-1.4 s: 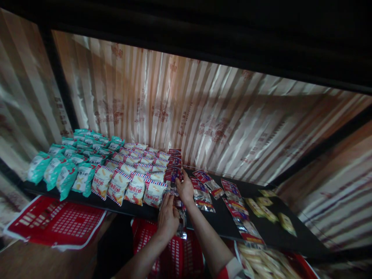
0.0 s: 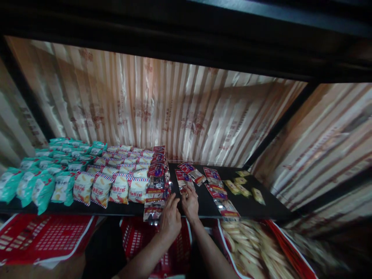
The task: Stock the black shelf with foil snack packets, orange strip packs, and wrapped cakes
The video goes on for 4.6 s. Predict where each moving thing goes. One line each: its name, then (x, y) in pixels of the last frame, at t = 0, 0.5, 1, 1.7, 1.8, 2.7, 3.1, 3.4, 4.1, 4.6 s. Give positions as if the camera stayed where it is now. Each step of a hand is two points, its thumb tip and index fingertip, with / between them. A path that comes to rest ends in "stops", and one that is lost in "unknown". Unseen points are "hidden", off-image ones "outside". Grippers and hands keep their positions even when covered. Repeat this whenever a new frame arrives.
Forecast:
red and silver foil snack packet: (184, 182) (185, 184) (184, 199) (190, 210) (191, 210) (190, 200) (176, 191) (163, 188) (154, 188) (154, 186)
left hand: (174, 212)/(178, 200) (184, 220)/(187, 209) (182, 229)/(186, 214) (183, 236)/(186, 221) (183, 237)/(186, 222) (177, 218)/(178, 207) (164, 210)/(165, 199) (153, 208)/(155, 198) (145, 209)/(149, 200) (146, 210)/(149, 198)
right hand: (185, 193)/(183, 187) (188, 198)/(186, 192) (191, 221)/(187, 214) (194, 222)/(194, 222) (196, 223)/(194, 223) (196, 215)/(198, 206) (180, 202)/(181, 197) (168, 195)/(169, 193) (160, 191)/(162, 187) (159, 190)/(163, 183)

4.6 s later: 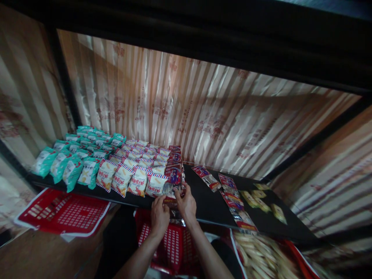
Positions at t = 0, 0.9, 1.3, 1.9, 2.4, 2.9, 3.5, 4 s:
left hand: (164, 206)/(167, 196) (167, 204)/(168, 193) (166, 202)/(166, 193) (166, 205)/(167, 193) (166, 205)/(167, 193) (168, 206)/(168, 194) (171, 205)/(169, 193) (172, 205)/(170, 193)
right hand: (178, 190)/(182, 183) (177, 187)/(179, 179) (177, 187)/(179, 178) (179, 190)/(179, 182) (179, 190)/(179, 181) (174, 187)/(172, 179) (166, 181)/(168, 169) (167, 181)/(168, 169)

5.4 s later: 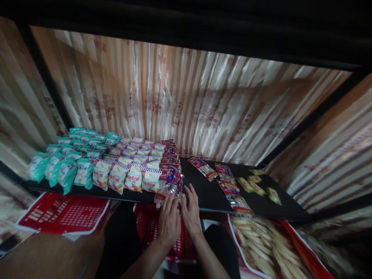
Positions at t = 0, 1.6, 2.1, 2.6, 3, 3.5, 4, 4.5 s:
red and silver foil snack packet: (235, 197) hidden (224, 207) (216, 224) (213, 222) (205, 204) (204, 204) (201, 204)
left hand: (176, 211)/(179, 198) (208, 240)/(216, 238) (200, 230)/(203, 230) (209, 223)/(206, 221) (207, 220)/(205, 217) (197, 206)/(198, 204) (197, 208)/(192, 198) (194, 208)/(192, 198)

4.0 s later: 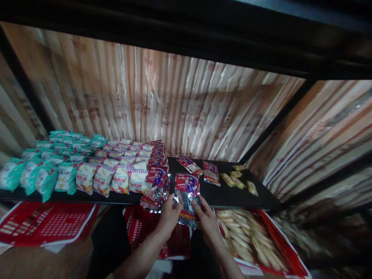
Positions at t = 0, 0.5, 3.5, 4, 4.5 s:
red and silver foil snack packet: (187, 199) (184, 200) (158, 146) stops
left hand: (181, 204)/(178, 195) (178, 204)/(177, 195) (163, 151)/(164, 149) stops
right hand: (193, 201)/(192, 195) (191, 201)/(190, 194) (162, 145)/(161, 146) stops

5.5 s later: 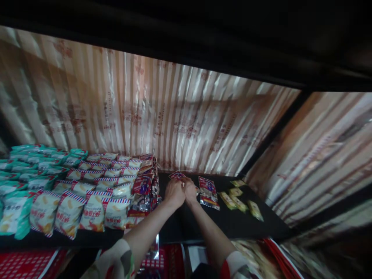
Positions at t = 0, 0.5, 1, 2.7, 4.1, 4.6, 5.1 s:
red and silver foil snack packet: (209, 193) (210, 192) (210, 193) (208, 242) (180, 214) (159, 181) (150, 167)
left hand: (181, 187)/(184, 187) (199, 222)/(199, 216) (195, 229)/(195, 223) (193, 239)/(197, 239) (167, 206)/(165, 197) (151, 199)/(150, 186) (149, 192)/(149, 178)
right hand: (179, 181)/(176, 180) (207, 209)/(207, 204) (207, 204)/(207, 198) (207, 247)/(210, 237) (183, 224)/(186, 204) (157, 182)/(161, 170) (152, 167)/(152, 160)

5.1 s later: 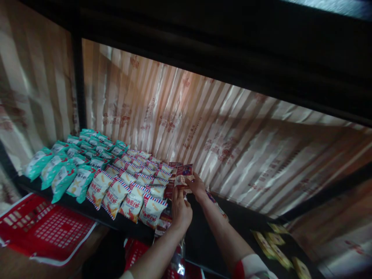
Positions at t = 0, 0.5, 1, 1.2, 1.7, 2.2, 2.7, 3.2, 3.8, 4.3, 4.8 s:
red and silver foil snack packet: (184, 177) (179, 178) (176, 178) (175, 178) (175, 178) (175, 178) (176, 180) stops
left hand: (184, 203)/(184, 189) (183, 201)/(182, 189) (181, 199)/(179, 188) (180, 199)/(179, 188) (180, 199)/(177, 187) (179, 199)/(178, 188) (185, 206)/(185, 193) (204, 239)/(204, 223) (211, 258)/(212, 245) (209, 257)/(210, 244) (207, 255)/(210, 243)
right hand: (187, 179)/(187, 172) (183, 177)/(184, 169) (182, 177)/(181, 171) (181, 176)/(180, 173) (180, 177)/(180, 175) (181, 178)/(181, 175) (188, 184)/(186, 180) (207, 212)/(202, 207) (219, 230)/(218, 219) (218, 226)/(217, 222) (214, 215)/(218, 209)

